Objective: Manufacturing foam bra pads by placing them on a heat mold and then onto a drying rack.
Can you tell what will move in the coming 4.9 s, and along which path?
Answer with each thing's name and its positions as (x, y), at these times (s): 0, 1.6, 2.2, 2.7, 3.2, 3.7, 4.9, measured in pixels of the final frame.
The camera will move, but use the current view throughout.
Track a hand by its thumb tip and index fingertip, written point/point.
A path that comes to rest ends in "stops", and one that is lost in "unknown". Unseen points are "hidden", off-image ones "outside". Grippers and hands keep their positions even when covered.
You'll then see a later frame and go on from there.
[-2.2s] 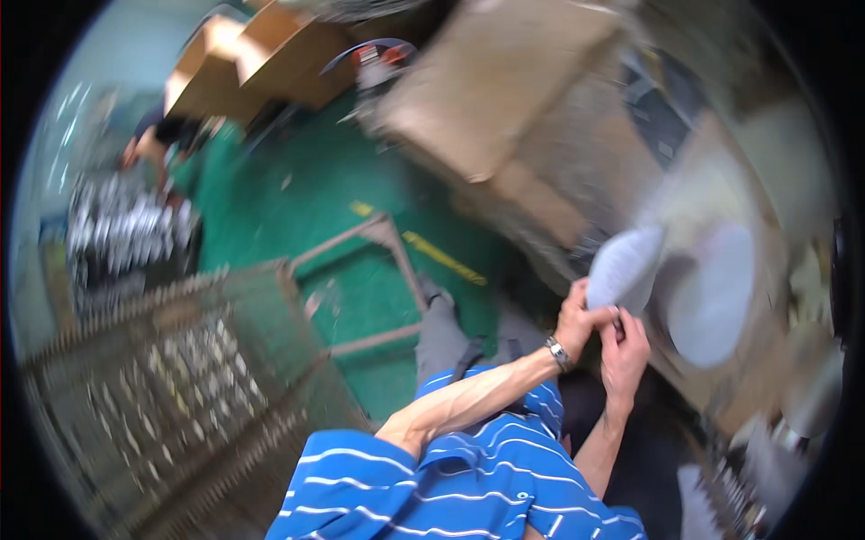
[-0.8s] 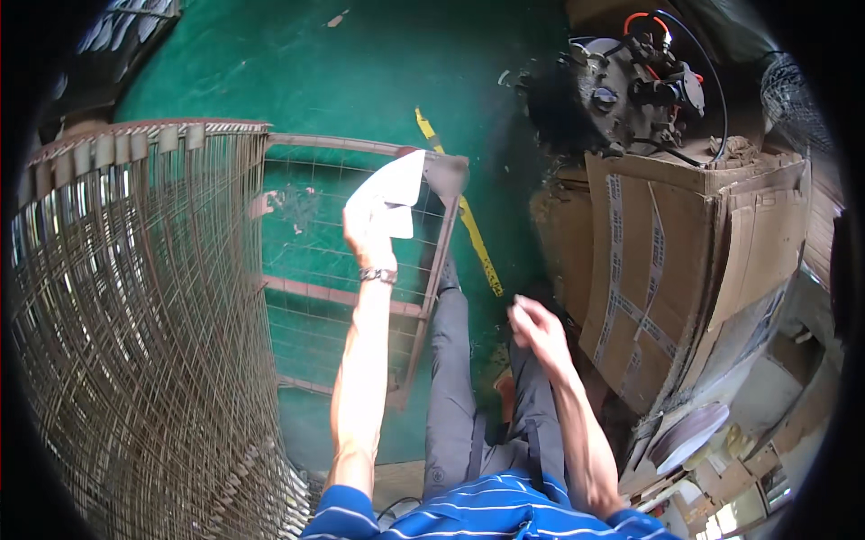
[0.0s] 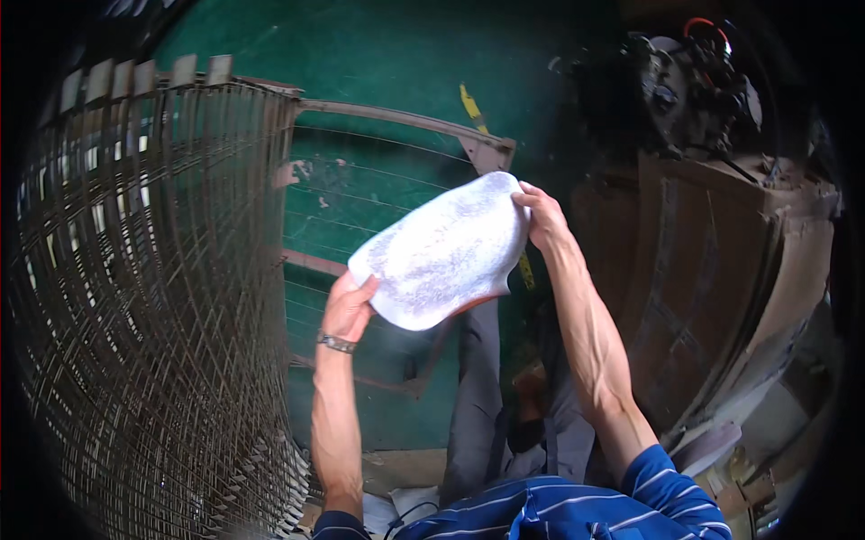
white foam pad: (443, 251) (341, 147) stops
white foam pad: (715, 450) (715, 450) (715, 450) (721, 474) (665, 413) (428, 295) (333, 233)
left hand: (377, 274)/(379, 256) (444, 298)/(429, 282) (549, 366)/(541, 336) (673, 489)/(696, 450) (624, 431)/(628, 413) (426, 331)/(433, 329) (570, 384)/(569, 357)
right hand: (511, 195)/(512, 184) (547, 366)/(545, 354) (683, 457)/(686, 458) (717, 473)/(716, 472) (678, 418)/(668, 421) (580, 373)/(591, 373) (631, 427)/(629, 417)

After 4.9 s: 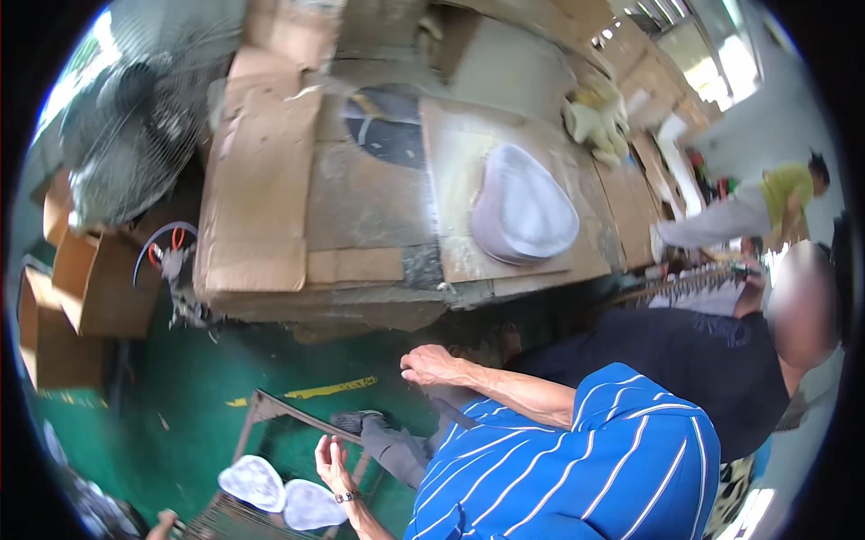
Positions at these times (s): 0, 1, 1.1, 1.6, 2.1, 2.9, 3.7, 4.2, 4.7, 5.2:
white foam pad: (530, 202) (530, 202) (530, 202) (538, 199) (422, 305) (363, 519) (370, 525) stops
left hand: (334, 444)/(325, 436) (407, 375)/(393, 370) (410, 369)/(395, 363) (501, 274)/(496, 274) (407, 339)/(403, 327) (380, 521)/(378, 523) (416, 518)/(416, 514) (365, 453)/(357, 449) (383, 411)/(373, 403) (403, 373)/(391, 367)
right hand: (408, 375)/(409, 368) (523, 253)/(531, 245) (524, 250)/(535, 240) (533, 236)/(535, 233) (453, 334)/(456, 315) (389, 459)/(377, 452) (397, 446)/(389, 442) (420, 378)/(412, 368) (476, 290)/(476, 289) (519, 251)/(529, 242)

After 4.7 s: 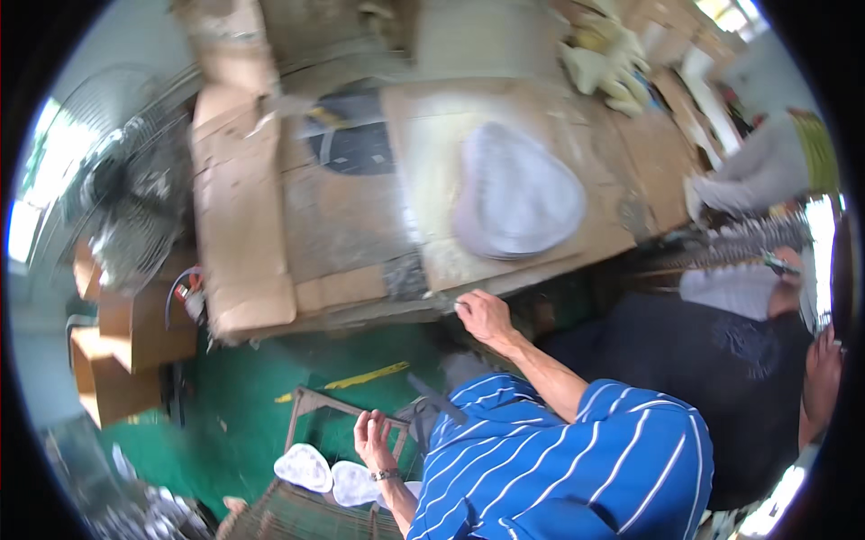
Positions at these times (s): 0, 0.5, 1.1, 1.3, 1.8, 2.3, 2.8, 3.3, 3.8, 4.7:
white foam pad: (522, 189) (522, 189) (491, 233) (423, 318) (377, 488) (434, 530) (453, 523) (444, 522) stops
left hand: (372, 421)/(367, 412) (386, 390)/(381, 382) (442, 316)/(451, 306) (420, 350)/(421, 347) (410, 477)/(407, 479) (444, 516)/(446, 514) (463, 497)/(467, 493) (424, 467)/(423, 464) (375, 468)/(371, 459) (435, 344)/(433, 333)
right hand: (461, 307)/(464, 304) (512, 259)/(523, 248) (476, 283)/(476, 279) (438, 363)/(436, 354) (400, 465)/(389, 455) (403, 478)/(395, 476) (405, 452)/(401, 448) (410, 460)/(405, 453) (430, 342)/(430, 333) (522, 245)/(524, 238)

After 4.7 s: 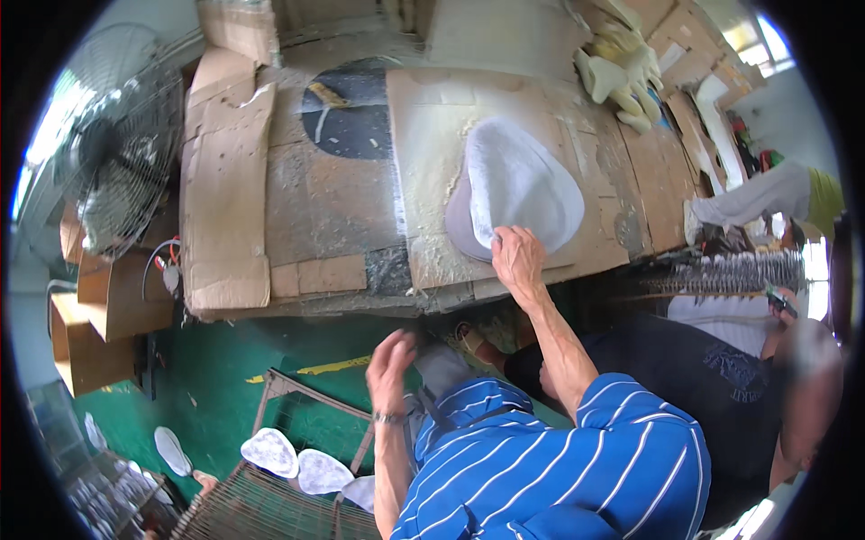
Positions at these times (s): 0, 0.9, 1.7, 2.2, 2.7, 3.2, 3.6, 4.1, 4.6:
white foam pad: (520, 186) (359, 451) (435, 488) (446, 451) (452, 460) stops
white foam pad: hidden hidden hidden hidden hidden (515, 195) (515, 195) (526, 188) (365, 373)
left hand: (399, 345)/(399, 333) (378, 461)/(373, 456) (450, 488)/(459, 489) (457, 439)/(460, 428) (397, 447)/(395, 446) (338, 454)/(332, 446) (340, 409)/(333, 399) (411, 329)/(415, 317) (374, 380)/(371, 376)
right hand: (496, 243)/(499, 236) (376, 461)/(368, 451) (394, 451)/(392, 449) (370, 434)/(368, 430) (371, 419)/(368, 410) (381, 357)/(382, 346) (486, 256)/(496, 246) (496, 242)/(499, 236) (381, 399)/(386, 384)

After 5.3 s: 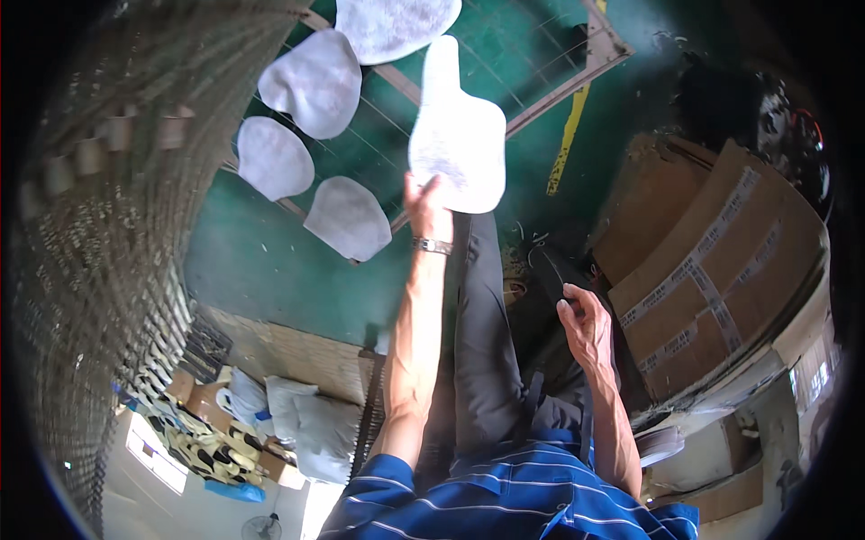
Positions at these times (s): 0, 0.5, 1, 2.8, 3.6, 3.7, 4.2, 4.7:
white foam pad: (456, 135) (398, 164) (401, 157) stops
white foam pad: (660, 447) (660, 447) (660, 447) (679, 467) (620, 137) (584, 90) (497, 78) (481, 88)
left hand: (442, 179)/(429, 164) (380, 210)/(381, 207) (420, 230)/(404, 219) (671, 441)/(661, 438) (596, 160)/(586, 142) (557, 121)/(546, 103) (497, 134)/(500, 129) (483, 144)/(489, 150)
right hand: (563, 305)/(569, 289) (549, 283)/(552, 270) (570, 301)/(567, 287) (665, 459)/(665, 457) (622, 201)/(633, 194) (593, 151)/(604, 145) (538, 133)/(548, 125) (581, 228)/(586, 219)

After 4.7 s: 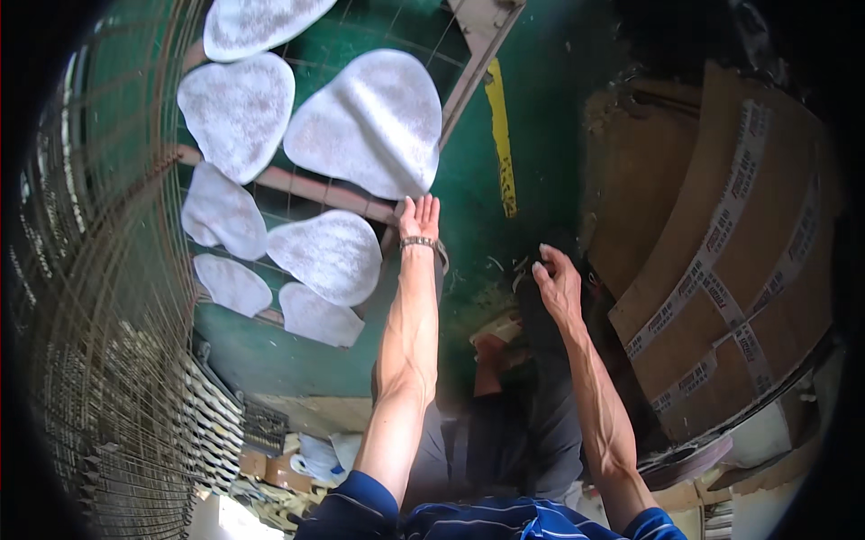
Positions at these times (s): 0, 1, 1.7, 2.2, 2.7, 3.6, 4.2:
white foam pad: (689, 463) (689, 463) (689, 463) (720, 468) (751, 468) outside (401, 20)
left hand: (404, 197)/(417, 197) (417, 227)/(393, 216) (636, 405)/(632, 357) (695, 495)/(687, 483) (713, 481)/(726, 474) outside (340, 72)/(346, 83)
right hand: (538, 268)/(545, 249) (580, 386)/(588, 360) (674, 467)/(675, 468) (703, 485)/(703, 479) (752, 485)/(749, 466) (655, 371)/(661, 360) (593, 347)/(593, 333)

